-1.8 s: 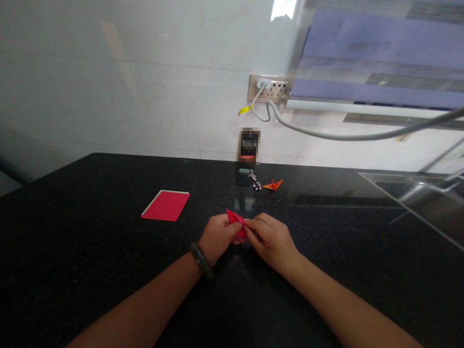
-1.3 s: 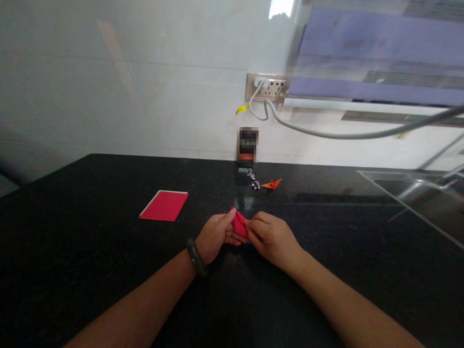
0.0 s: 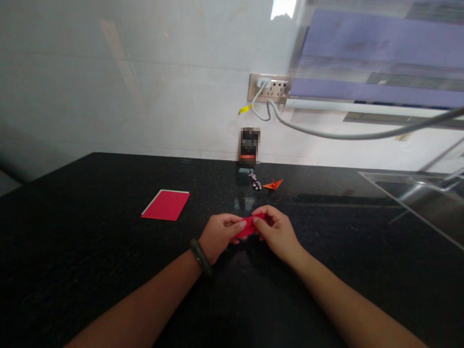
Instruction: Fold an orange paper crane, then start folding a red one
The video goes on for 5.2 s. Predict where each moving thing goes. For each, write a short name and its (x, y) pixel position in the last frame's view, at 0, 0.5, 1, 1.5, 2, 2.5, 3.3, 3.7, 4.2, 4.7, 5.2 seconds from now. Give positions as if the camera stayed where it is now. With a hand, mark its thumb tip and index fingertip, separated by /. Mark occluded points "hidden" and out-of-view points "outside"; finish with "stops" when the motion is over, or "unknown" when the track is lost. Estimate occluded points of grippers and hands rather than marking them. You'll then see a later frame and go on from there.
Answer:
left hand: (248, 223)/(248, 224) (248, 223)/(250, 228) (248, 222)/(249, 227) (248, 222)/(251, 224) (250, 222)/(251, 223) (245, 214)/(246, 219) (247, 219)/(246, 226) (248, 220)/(246, 227) (249, 221)/(247, 225) (251, 224)/(251, 229) (243, 213)/(249, 226)
right hand: (254, 220)/(253, 217) (255, 222)/(250, 224) (255, 222)/(250, 224) (255, 223)/(248, 221) (253, 223)/(248, 218) (251, 218)/(249, 220) (251, 218)/(249, 223) (254, 215)/(251, 214) (247, 219)/(247, 221) (255, 211)/(250, 225) (251, 216)/(255, 229)

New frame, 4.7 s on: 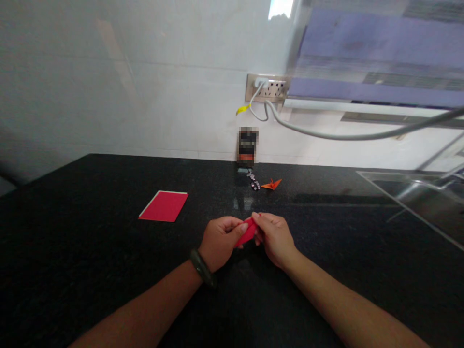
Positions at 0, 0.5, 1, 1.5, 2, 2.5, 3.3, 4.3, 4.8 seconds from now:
folded red origami paper: (248, 230) (245, 228) (246, 227) (250, 224) (246, 222) (243, 221) (244, 219) (247, 221) (243, 219)
left hand: (250, 225)/(249, 231) (242, 214)/(248, 227) (243, 215)/(248, 232) (251, 226)/(248, 240) (237, 210)/(248, 227) (246, 219)/(249, 225) (245, 218)/(252, 224) (253, 229)/(256, 219) (250, 225)/(251, 222)
right hand: (253, 212)/(249, 226) (249, 217)/(254, 230) (251, 218)/(255, 230) (254, 215)/(255, 225) (255, 227)/(244, 223) (250, 225)/(245, 214) (256, 214)/(254, 213) (258, 214)/(256, 218) (250, 227)/(246, 222)

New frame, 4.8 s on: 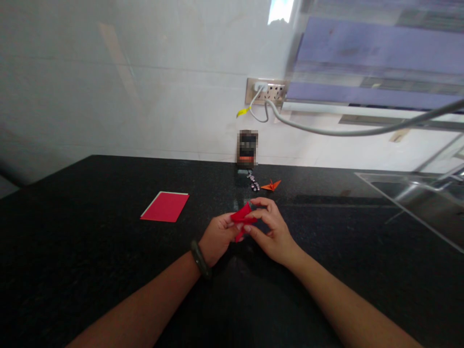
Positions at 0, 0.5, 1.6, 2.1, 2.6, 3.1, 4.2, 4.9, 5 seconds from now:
folded red origami paper: (243, 218) (241, 220) (241, 218) (243, 223) (245, 227) (247, 229) (245, 223) (238, 214) (239, 216)
left hand: (249, 224)/(250, 221) (248, 226)/(251, 216) (234, 209)/(247, 217) (241, 215)/(248, 225) (246, 218)/(249, 229) (248, 223)/(251, 231) (240, 221)/(246, 223) (235, 215)/(236, 220) (236, 216)/(237, 220)
right hand: (249, 226)/(245, 220) (248, 225)/(238, 228) (247, 228)/(237, 226) (246, 225)/(238, 224) (253, 217)/(257, 211) (254, 215)/(256, 209) (247, 227)/(248, 230) (244, 224)/(243, 231) (245, 223)/(245, 229)

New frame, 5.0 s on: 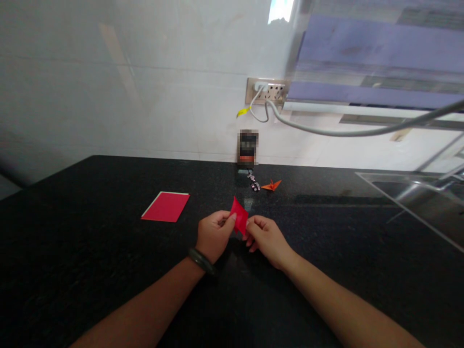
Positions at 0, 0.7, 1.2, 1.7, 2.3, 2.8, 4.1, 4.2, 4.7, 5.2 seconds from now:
folded red origami paper: (239, 217) (242, 227) (242, 230) (234, 219) (245, 224) stops
left hand: (236, 216)/(237, 220) (241, 219)/(245, 225) (247, 222)/(246, 227) (236, 212)/(237, 219) (247, 222)/(247, 221) (244, 221)/(245, 219) (242, 220)/(244, 217) (244, 221)/(245, 218) (247, 224)/(243, 221) (250, 225)/(250, 219)
right hand: (245, 223)/(245, 229) (243, 224)/(245, 224) (244, 225)/(246, 226) (242, 229)/(246, 231) (249, 220)/(249, 220) (253, 216)/(248, 214) (246, 218)/(247, 213) (245, 218)/(247, 217) (245, 218)/(249, 215) (250, 215)/(249, 221)

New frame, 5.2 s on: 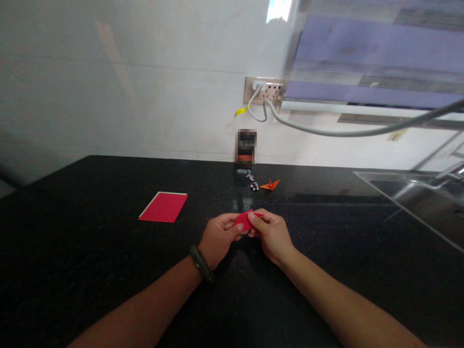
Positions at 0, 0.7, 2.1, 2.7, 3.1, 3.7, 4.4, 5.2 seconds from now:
folded red origami paper: (245, 221) (245, 220) (243, 218) (236, 223) (238, 228) (239, 216) (242, 219) (243, 227)
left hand: (249, 224)/(248, 219) (247, 224)/(247, 217) (238, 214)/(237, 227) (232, 208)/(231, 217) (238, 214)/(235, 229) (243, 220)/(242, 223) (239, 217)/(235, 223) (240, 234)/(242, 232)
right hand: (248, 215)/(248, 221) (254, 209)/(254, 219) (250, 213)/(252, 220) (242, 237)/(249, 247) (239, 232)/(247, 246) (243, 222)/(244, 225) (245, 222)/(248, 226) (247, 226)/(250, 223)

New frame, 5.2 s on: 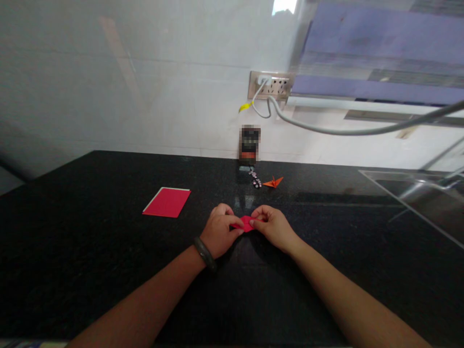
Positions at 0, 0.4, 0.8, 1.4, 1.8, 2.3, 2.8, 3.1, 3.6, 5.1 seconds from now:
right hand: (250, 222)/(252, 219) (252, 228)/(250, 229) (249, 233)/(247, 238) (252, 230)/(251, 234) (251, 228)/(251, 234) (250, 231)/(249, 234) (250, 227)/(251, 233) (251, 229)/(250, 234) (251, 229)/(250, 234) (253, 232)/(253, 238)

